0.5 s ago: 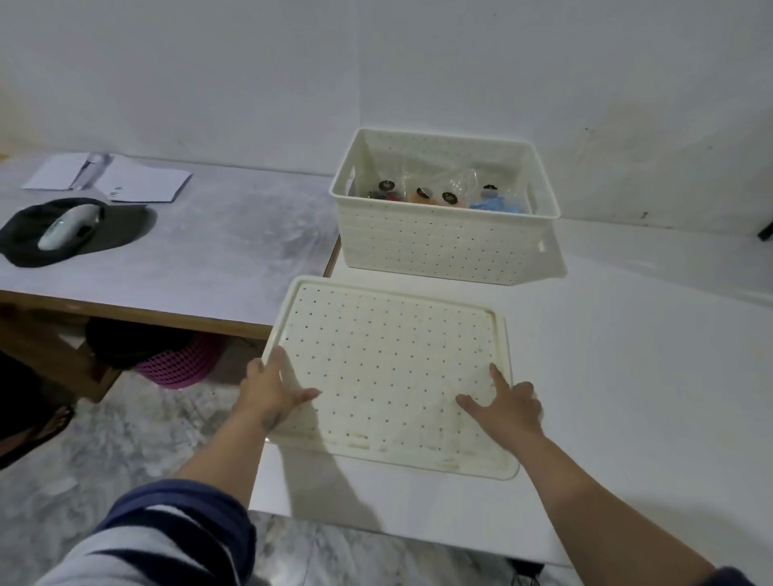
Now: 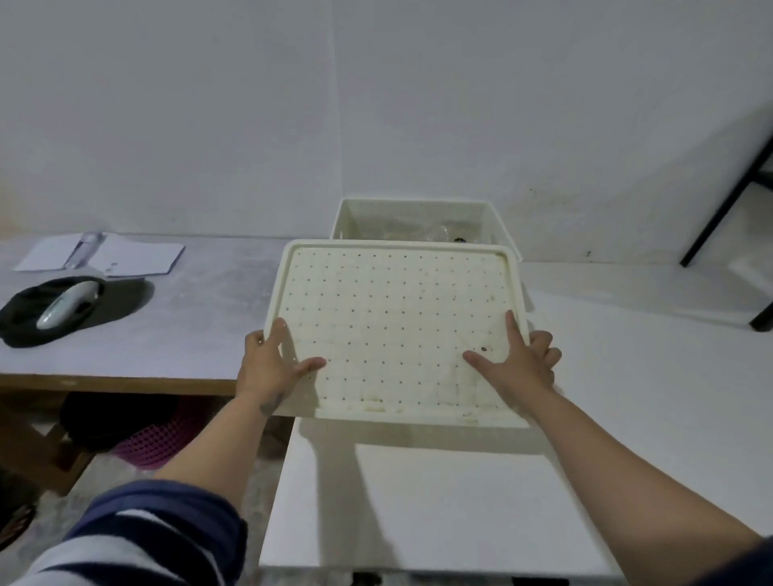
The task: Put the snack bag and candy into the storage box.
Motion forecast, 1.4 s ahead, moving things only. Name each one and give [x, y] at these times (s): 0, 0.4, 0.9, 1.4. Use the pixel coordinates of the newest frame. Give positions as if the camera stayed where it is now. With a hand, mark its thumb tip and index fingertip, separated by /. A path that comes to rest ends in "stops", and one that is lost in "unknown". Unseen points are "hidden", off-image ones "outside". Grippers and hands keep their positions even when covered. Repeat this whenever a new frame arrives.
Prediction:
cream perforated storage box lid: [397, 326] [418, 242] [420, 227] [420, 224]
left hand: [325, 354]/[281, 316] [358, 256]/[324, 238] [378, 233]/[351, 231] [370, 236]/[360, 225]
right hand: [462, 350]/[511, 310] [477, 253]/[510, 233] [471, 232]/[492, 224] [473, 242]/[480, 227]

